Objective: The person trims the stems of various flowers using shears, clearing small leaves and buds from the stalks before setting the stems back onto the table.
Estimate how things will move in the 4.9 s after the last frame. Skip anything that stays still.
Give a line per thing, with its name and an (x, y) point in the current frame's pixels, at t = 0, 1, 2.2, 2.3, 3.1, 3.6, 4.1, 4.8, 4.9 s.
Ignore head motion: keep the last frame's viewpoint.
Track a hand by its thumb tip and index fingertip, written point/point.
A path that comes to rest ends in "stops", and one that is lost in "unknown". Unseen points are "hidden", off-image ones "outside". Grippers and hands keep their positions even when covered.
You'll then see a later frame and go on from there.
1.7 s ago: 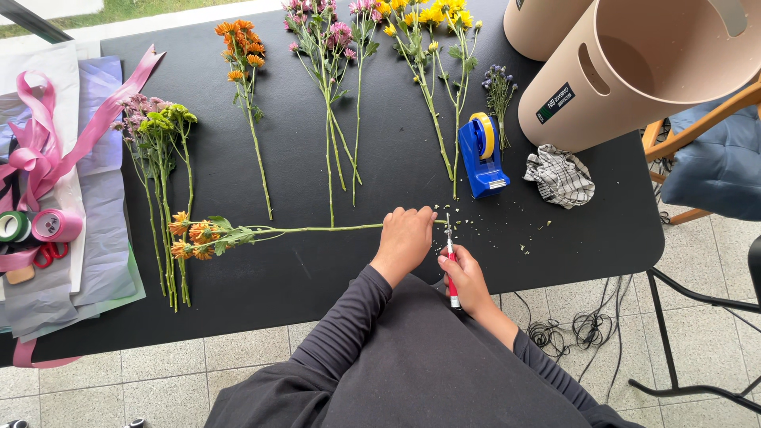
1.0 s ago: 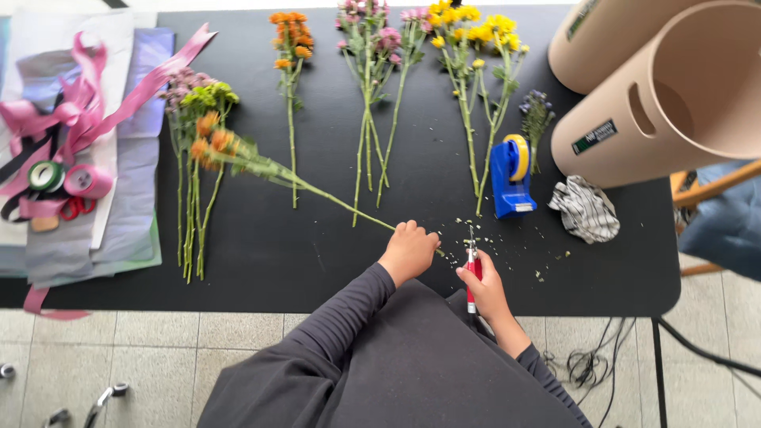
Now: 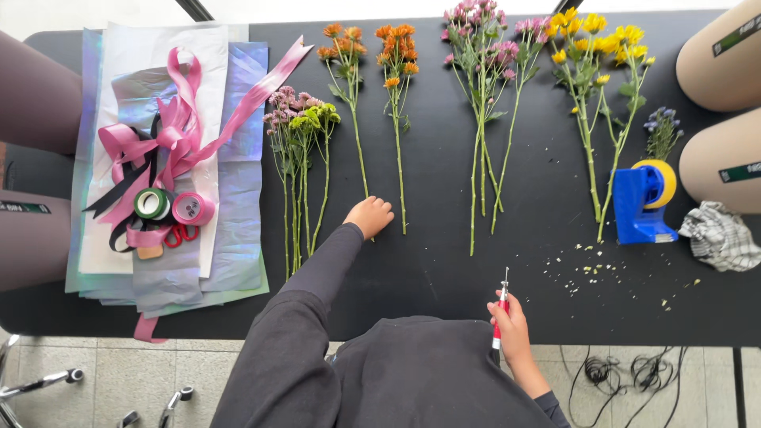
orange chrysanthemum stem with many blooms: (396, 125) (391, 129) (498, 260) (506, 264) (510, 275) (511, 282) (509, 289) (481, 275) (481, 275)
red-handled pruning shears: (502, 307) (461, 297) (621, 328) (625, 321) (628, 306) (620, 300) (606, 301) (616, 310) (617, 310)
left hand: (379, 217)/(384, 219) (413, 213)/(415, 216) (595, 266)/(573, 274) (598, 267)/(577, 274) (557, 258)/(554, 250) (576, 272)/(580, 271) (584, 278)/(584, 276) (546, 261)/(551, 266) (544, 261)/(550, 266)
right hand: (492, 304)/(494, 293) (449, 296)/(458, 273) (615, 330)/(601, 296) (620, 321)/(607, 291) (627, 300)/(617, 285) (626, 286)/(612, 284) (613, 282)/(602, 288) (606, 312)/(605, 297) (606, 314)/(609, 297)

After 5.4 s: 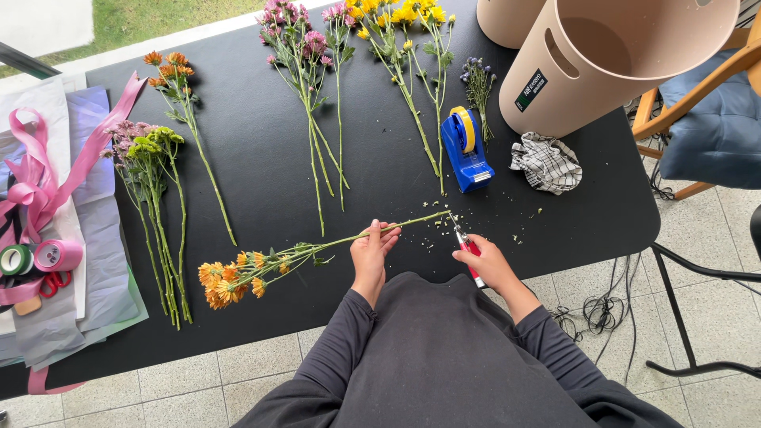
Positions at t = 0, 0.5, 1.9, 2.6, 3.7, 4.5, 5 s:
orange chrysanthemum stem with many blooms: (323, 246) (321, 242) (312, 245) (310, 241) (303, 240) (315, 238) (311, 243)
left hand: (374, 220)/(387, 225) (375, 220)/(388, 226) (370, 220)/(384, 225) (381, 222)/(392, 228) (370, 218)/(384, 223) (357, 217)/(371, 223) (357, 219)/(371, 224)
right hand: (453, 256)/(462, 240) (457, 257)/(456, 246) (449, 249)/(449, 247) (445, 252)/(450, 257) (448, 245)/(453, 251) (449, 257)/(447, 240) (447, 247)/(445, 243)

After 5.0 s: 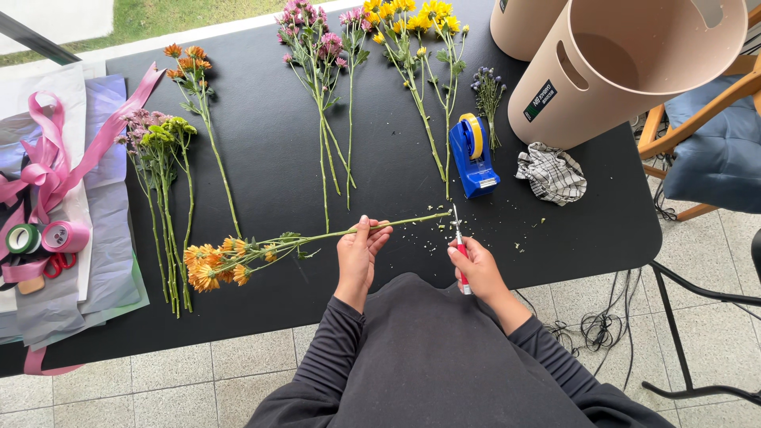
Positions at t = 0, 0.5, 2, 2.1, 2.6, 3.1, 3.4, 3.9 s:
orange chrysanthemum stem with many blooms: (317, 238) (316, 238) (302, 237) (303, 234) (249, 147) (227, 135) (233, 134) (236, 141)
red-handled pruning shears: (460, 250) (465, 256) (454, 244) (457, 246) (451, 251) (407, 268) (394, 274) (375, 256)
left hand: (364, 217)/(378, 223) (362, 218)/(376, 225) (367, 220)/(380, 228) (367, 220)/(381, 229) (273, 213)/(282, 226) (243, 181)/(256, 184) (246, 178)/(247, 176) (252, 178)/(244, 171)
right hand: (451, 251)/(449, 247) (454, 268)/(456, 246) (445, 265)/(464, 236) (446, 263)/(467, 237) (440, 264)/(457, 247) (395, 279)/(413, 262) (380, 287)/(398, 272) (362, 265)/(385, 248)

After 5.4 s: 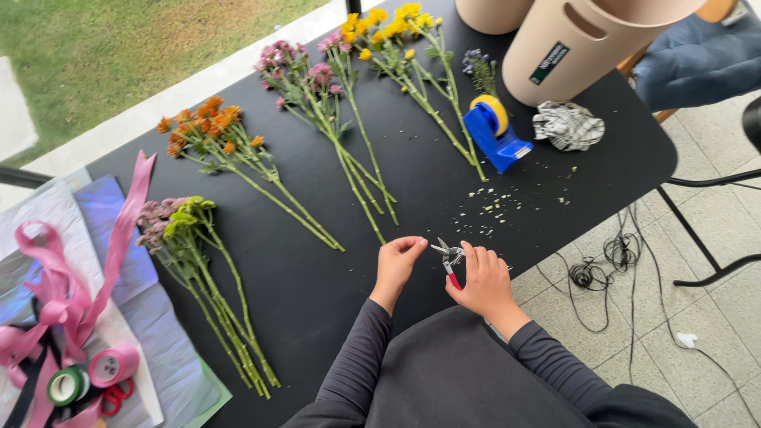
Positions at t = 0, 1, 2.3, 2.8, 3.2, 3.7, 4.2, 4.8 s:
red-handled pruning shears: (454, 265) (518, 211) (417, 298) (399, 300) (384, 320) (380, 378) (432, 353) (510, 255)
bunch of green chrysanthemum stems: (228, 285) (228, 285) (228, 284) (225, 288) (214, 280) (209, 289) (233, 269) (320, 289)
left hand: (426, 241)/(424, 242) (451, 219)/(476, 210) (280, 354)/(274, 350) (249, 325)/(266, 326) (242, 328)/(263, 343) (262, 317)/(289, 317) (342, 290)/(355, 289) (427, 264)/(435, 260)
right hand: (449, 277)/(464, 244) (523, 212)/(490, 206) (403, 300)/(411, 286) (382, 306)/(391, 286) (369, 326)/(371, 304) (377, 413)/(352, 358) (424, 384)/(400, 330) (525, 269)/(486, 251)

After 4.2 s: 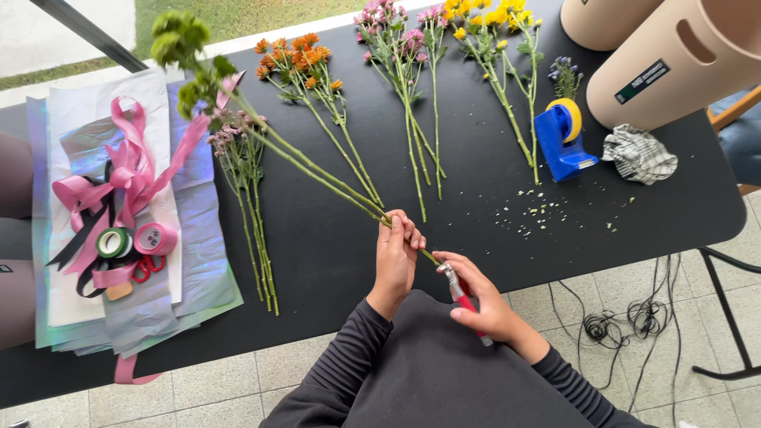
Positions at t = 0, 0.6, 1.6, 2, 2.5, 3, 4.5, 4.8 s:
red-handled pruning shears: (461, 297) (564, 233) (568, 246) (559, 244) (542, 233) (530, 238) (537, 230) (533, 230)
bunch of green chrysanthemum stems: (307, 165) (416, 201) (487, 206) (478, 212) (495, 234) (477, 242) (509, 247) (503, 249)
left hand: (394, 217)/(406, 221) (478, 222)/(487, 220) (516, 206)/(512, 204) (515, 197)/(512, 194) (529, 205)/(528, 200) (515, 207)/(513, 204) (538, 205)/(533, 201) (535, 208)/(530, 202)
right hand: (446, 320)/(435, 271) (576, 247)/(539, 225) (565, 248)/(543, 233) (558, 239)/(535, 230) (542, 214)/(529, 222) (527, 218)/(519, 228) (538, 210)/(524, 217) (536, 209)/(523, 219)

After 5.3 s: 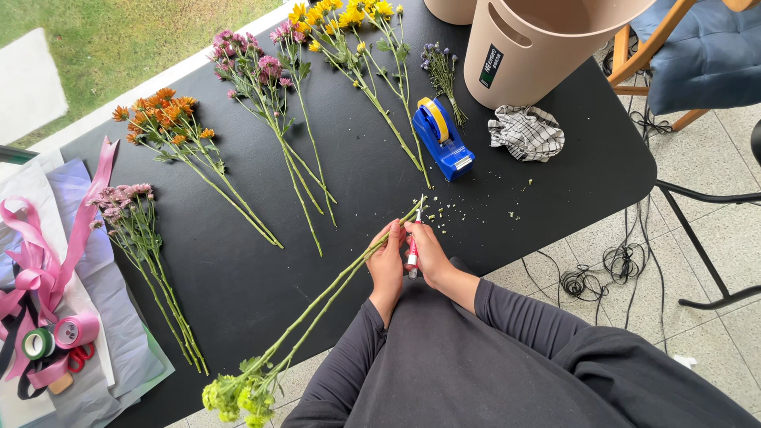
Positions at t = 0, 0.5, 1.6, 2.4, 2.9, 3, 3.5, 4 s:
red-handled pruning shears: (414, 241) (411, 242) (487, 292) (496, 297) (460, 275) (449, 269) (439, 253) (451, 267)
bunch of green chrysanthemum stems: (315, 307) (312, 305) (261, 279) (241, 303) (241, 360) (237, 364) (224, 319) (242, 297)
left hand: (395, 225)/(395, 219) (398, 223)/(398, 219) (369, 258)/(385, 257) (377, 270)/(394, 272) (391, 255)/(394, 255) (389, 248)/(393, 248) (373, 242)/(381, 244) (364, 245)/(374, 243)
right hand: (406, 220)/(406, 230) (404, 225)/(404, 234) (480, 318)/(460, 266) (488, 327)/(472, 272) (442, 288)/(448, 266) (428, 278)/(442, 260) (423, 267)/(441, 250) (439, 288)/(445, 258)

